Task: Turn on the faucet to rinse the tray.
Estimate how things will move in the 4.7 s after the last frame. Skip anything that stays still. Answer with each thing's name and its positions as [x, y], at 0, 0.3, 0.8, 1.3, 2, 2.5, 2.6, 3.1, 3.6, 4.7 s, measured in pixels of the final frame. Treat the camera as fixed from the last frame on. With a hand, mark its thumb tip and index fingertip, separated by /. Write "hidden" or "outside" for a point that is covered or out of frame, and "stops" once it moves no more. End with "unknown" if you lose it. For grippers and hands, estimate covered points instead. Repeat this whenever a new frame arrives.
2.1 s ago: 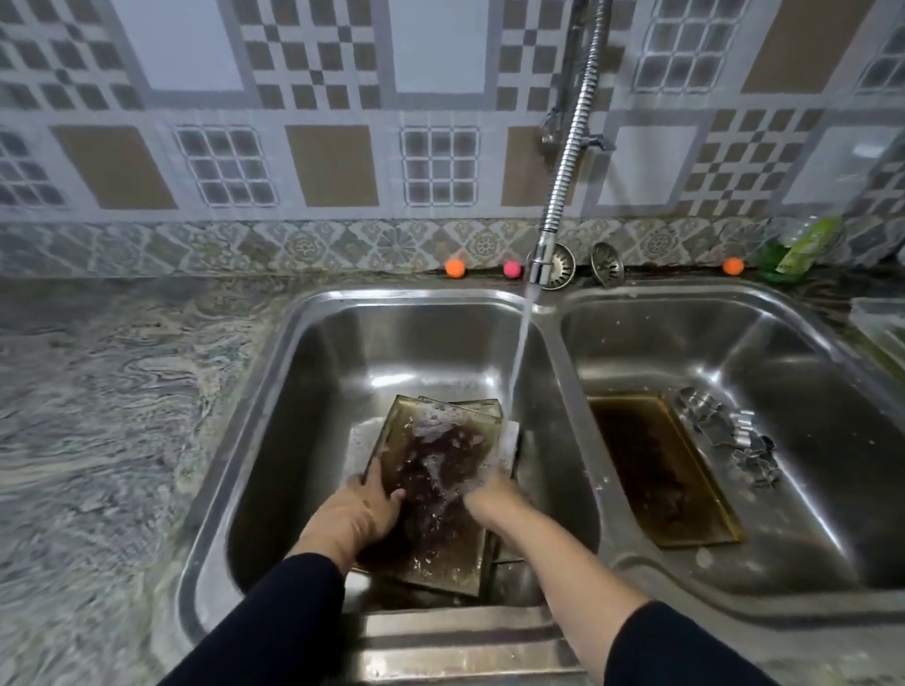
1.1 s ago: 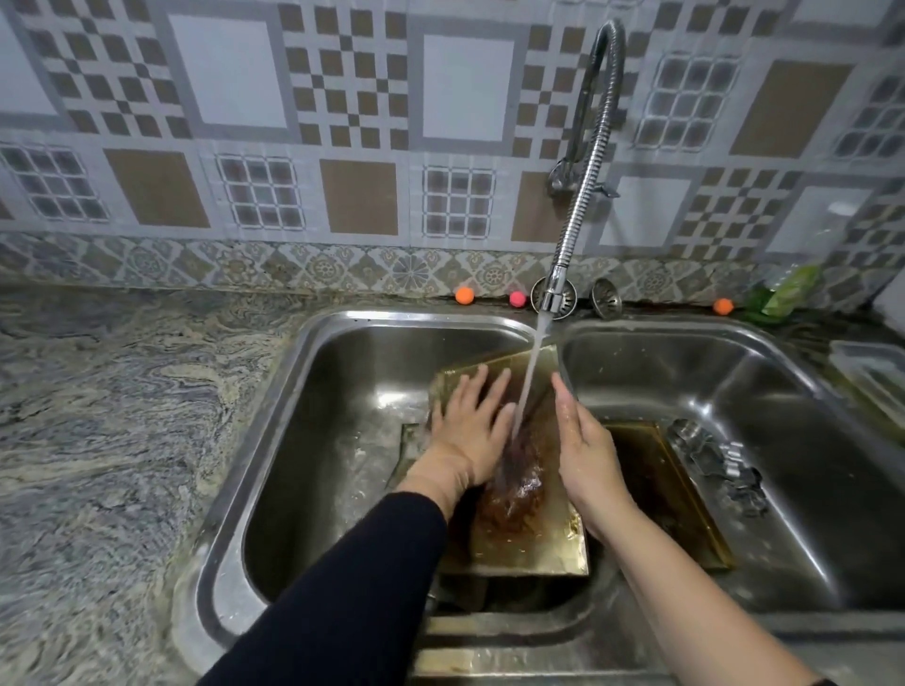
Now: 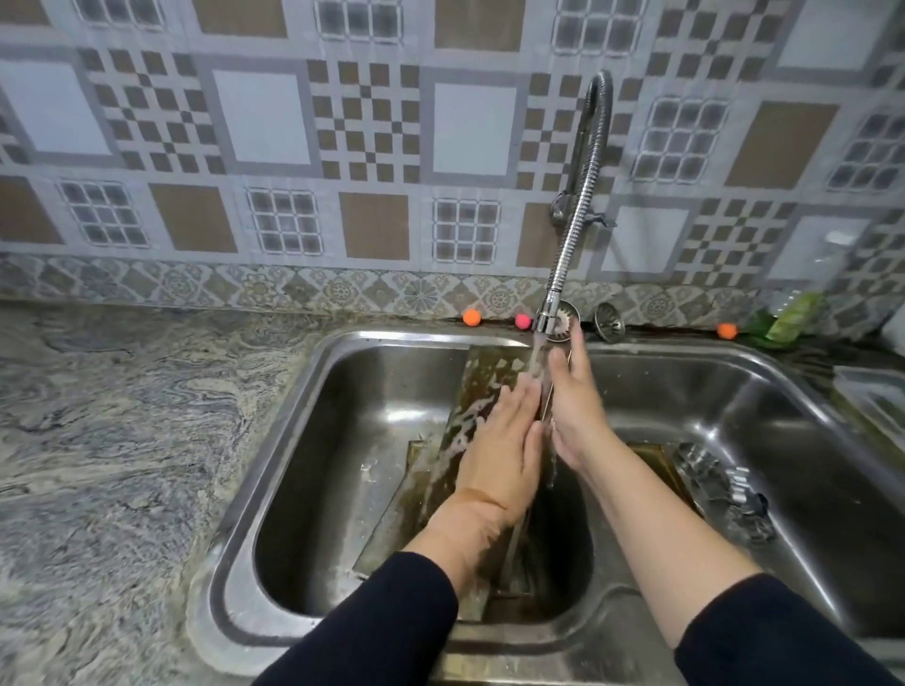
stained metal baking tray: [484, 441] [508, 478] [524, 412] [607, 342] [762, 434] [689, 506] [682, 508] [663, 487] stops
stained metal baking tray: [396, 526] [396, 526] [396, 526] [396, 526] [396, 526] [396, 526] [396, 526] [396, 526] [454, 509] [448, 449]
left hand: [539, 418]/[540, 374] [529, 353]/[521, 315] [456, 410]/[438, 383] [569, 423]/[610, 366] [663, 457]/[635, 401] [622, 502]/[588, 445] [621, 501]/[588, 444] [631, 506]/[591, 446] [428, 506]/[415, 473] [502, 405]/[499, 373]
right hand: [552, 343]/[570, 306] [560, 349]/[578, 310] [606, 323]/[624, 288] [675, 283]/[690, 270] [710, 440]/[752, 406] [678, 520]/[708, 487] [671, 524]/[700, 495] [618, 461]/[625, 433] [479, 523]/[493, 513] [533, 403]/[527, 384]

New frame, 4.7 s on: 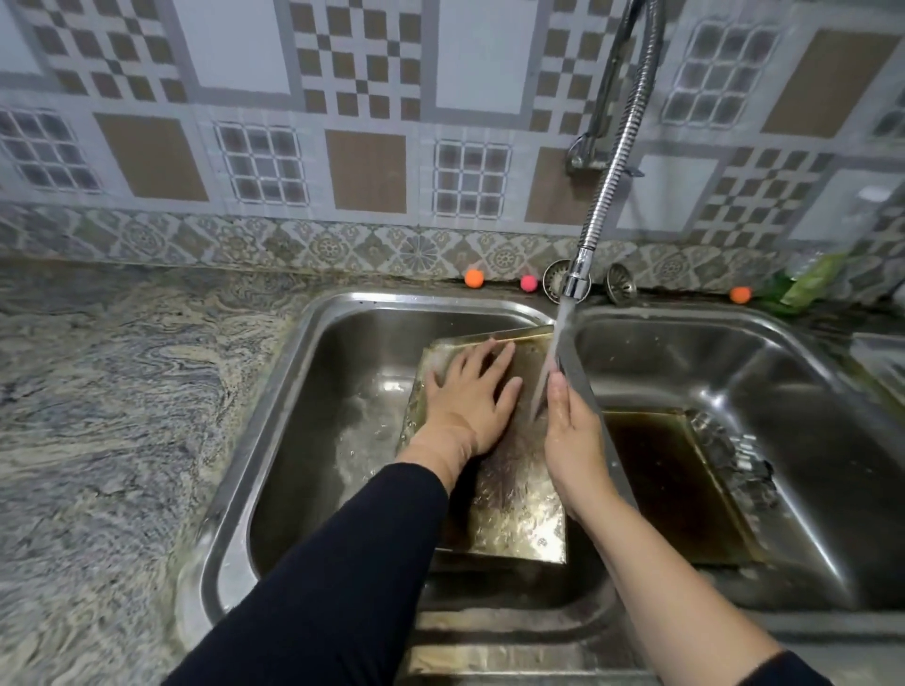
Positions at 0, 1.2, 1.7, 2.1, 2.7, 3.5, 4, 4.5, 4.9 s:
stained metal baking tray: [495, 450] [497, 407] [535, 440] [581, 356] [775, 262] [676, 477] [673, 483] [681, 480] [681, 480]
left hand: [515, 376]/[510, 341] [566, 394]/[568, 339] [503, 324]/[485, 286] [538, 405]/[512, 359] [683, 308]/[721, 228] [642, 479]/[616, 422] [651, 480]/[618, 423] [478, 478]/[453, 441] [465, 514]/[435, 475]
right hand: [555, 375]/[544, 353] [567, 299]/[590, 270] [605, 297]/[643, 265] [703, 258]/[744, 251] [799, 211]/[796, 216] [683, 474]/[722, 446] [678, 469]/[697, 433] [495, 469]/[500, 440] [483, 503]/[514, 468]

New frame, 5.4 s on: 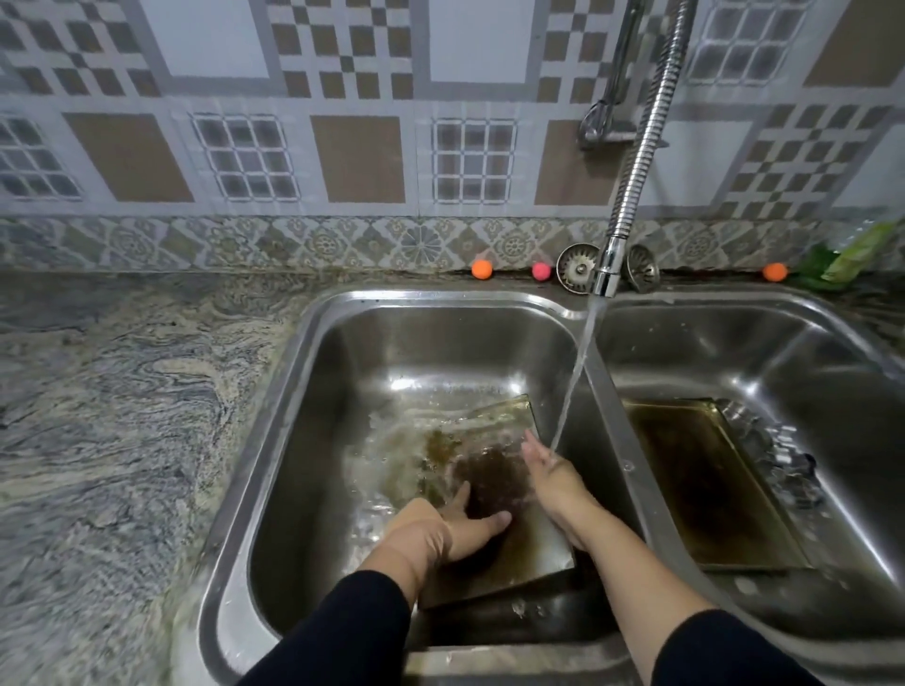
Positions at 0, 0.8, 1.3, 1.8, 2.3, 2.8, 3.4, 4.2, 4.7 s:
stained metal baking tray: [484, 502] [541, 450] [493, 429] [514, 431] [557, 454] [642, 333] [806, 292] [703, 498] [681, 438]
left hand: [511, 513]/[469, 481] [480, 403]/[453, 362] [448, 385]/[434, 335] [597, 421]/[601, 365] [512, 335]/[495, 297] [652, 430]/[640, 340] [785, 303]/[774, 233] [683, 486]/[637, 423] [761, 223]/[800, 149]
right hand: [522, 437]/[525, 423] [594, 375]/[581, 347] [483, 375]/[528, 317] [603, 321]/[620, 289] [641, 324]/[644, 287] [768, 243]/[777, 225] [808, 303]/[844, 258] [736, 494]/[760, 452] [711, 310]/[700, 285]

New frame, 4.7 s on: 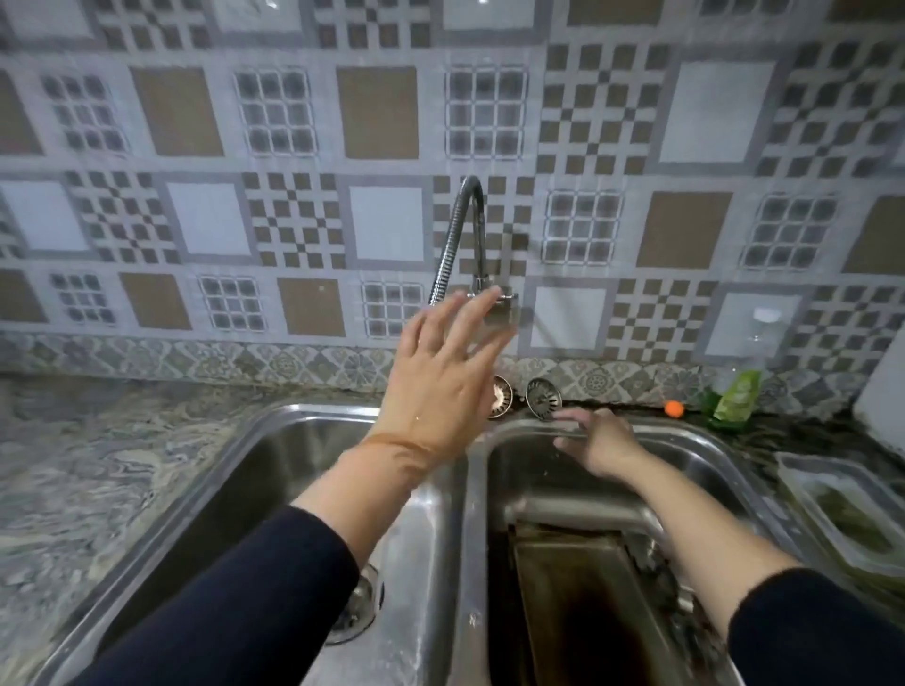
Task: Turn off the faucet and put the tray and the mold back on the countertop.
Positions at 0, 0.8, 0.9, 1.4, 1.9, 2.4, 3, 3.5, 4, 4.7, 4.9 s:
stained metal baking tray: [587, 615] [587, 615] [587, 615] [587, 615] [587, 615] [587, 615] [587, 615] [587, 615] [587, 615] [599, 654] [599, 650]
bunch of metal cookie cutter molds: [679, 601] [679, 601] [679, 601] [679, 601] [679, 601] [671, 585] [667, 575] [684, 533] [600, 617] [607, 614] [607, 614]
left hand: [489, 374]/[509, 327] [451, 321]/[441, 279] [449, 323]/[439, 281] [460, 341]/[439, 275] [638, 542]/[648, 523] [669, 590]/[665, 544] [663, 585]/[658, 566] [678, 538]/[671, 533] [599, 633]/[587, 623] [573, 580]/[529, 561] [569, 577]/[532, 553]
right hand: [550, 438]/[551, 416] [528, 269]/[517, 271] [536, 269]/[517, 269] [532, 311]/[528, 305] [686, 583]/[688, 561] [701, 641]/[682, 563] [679, 622]/[678, 554] [673, 560]/[692, 515] [614, 653]/[603, 571] [619, 587]/[640, 566] [605, 600]/[625, 559]

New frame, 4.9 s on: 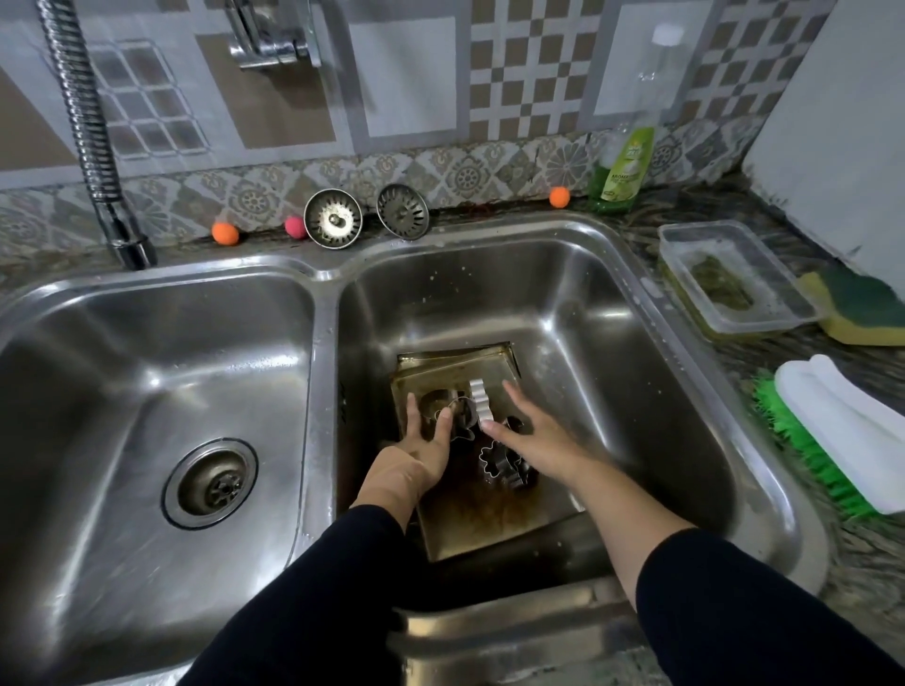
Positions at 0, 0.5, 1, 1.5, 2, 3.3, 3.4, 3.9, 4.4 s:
stained metal baking tray: [484, 460] [477, 415] [482, 318] [464, 283] [437, 154] [332, 111] [318, 120] [240, 290] outside
bunch of metal cookie cutter molds: [484, 429] [486, 398] [485, 308] [462, 274] [444, 164] [322, 134] [307, 148] [212, 321] outside
left hand: [443, 408]/[407, 391] [470, 390]/[436, 351] [513, 350]/[413, 240] [496, 313]/[373, 181] [496, 230]/[320, 52] [408, 220]/outside [393, 235]/outside [331, 408]/outside outside
right hand: [480, 421]/[504, 374] [498, 382]/[506, 355] [509, 287]/[519, 255] [498, 243]/[512, 193] [501, 145]/[512, 46] [415, 106]/outside [405, 119]/outside [347, 259]/[367, 80] outside

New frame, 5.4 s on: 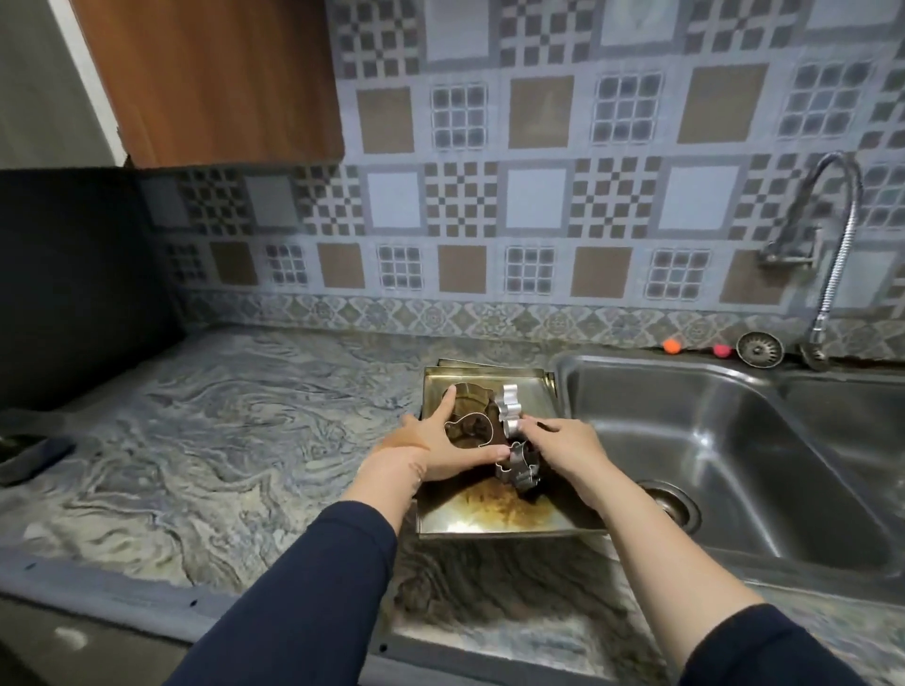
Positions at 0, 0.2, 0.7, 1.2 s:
stained metal baking tray: [498, 453] [495, 405] [499, 362] [498, 364]
bunch of metal cookie cutter molds: [498, 431] [495, 386] [499, 349] [502, 353]
left hand: [514, 451]/[457, 382] [504, 397]/[458, 346] [504, 347]/[472, 326] [498, 326]/[471, 317]
right hand: [515, 417]/[514, 416] [509, 373]/[508, 375] [512, 341]/[515, 359] [511, 335]/[522, 344]

